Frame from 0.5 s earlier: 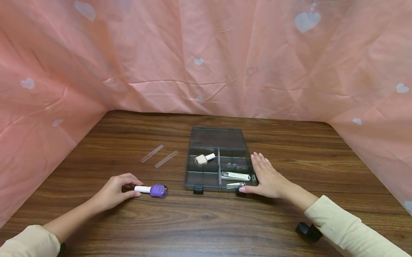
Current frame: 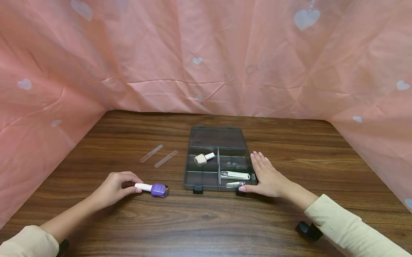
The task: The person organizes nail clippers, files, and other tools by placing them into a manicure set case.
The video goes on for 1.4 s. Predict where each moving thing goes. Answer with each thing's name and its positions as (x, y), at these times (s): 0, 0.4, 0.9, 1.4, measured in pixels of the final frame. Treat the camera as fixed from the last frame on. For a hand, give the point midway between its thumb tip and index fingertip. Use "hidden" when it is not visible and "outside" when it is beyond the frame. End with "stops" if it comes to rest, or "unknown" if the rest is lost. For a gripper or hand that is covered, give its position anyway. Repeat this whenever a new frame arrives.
purple nail polish bottle: (154, 189) (157, 188) (171, 172) (189, 163)
left hand: (146, 189) (149, 185) (162, 172) (179, 164)

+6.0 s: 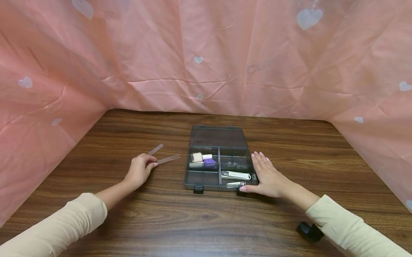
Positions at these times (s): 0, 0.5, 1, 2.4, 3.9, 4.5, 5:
clear glass nail file: (167, 160) (167, 155) (173, 153) (205, 170) (203, 174) stops
left hand: (160, 163) (159, 158) (163, 157) (199, 168) (183, 155) (160, 155) (149, 158)

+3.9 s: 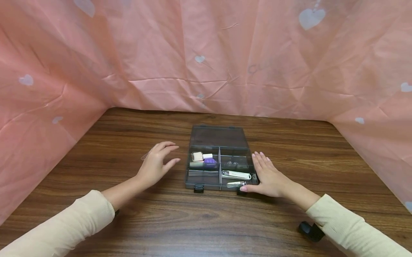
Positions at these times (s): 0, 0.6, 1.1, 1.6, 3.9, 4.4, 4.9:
clear glass nail file: (145, 156) (145, 156) (153, 152) (153, 152) (175, 151) (196, 165) (207, 176)
left hand: (183, 154) (160, 154) (150, 157) (148, 158) (163, 152) (182, 166) (194, 174)

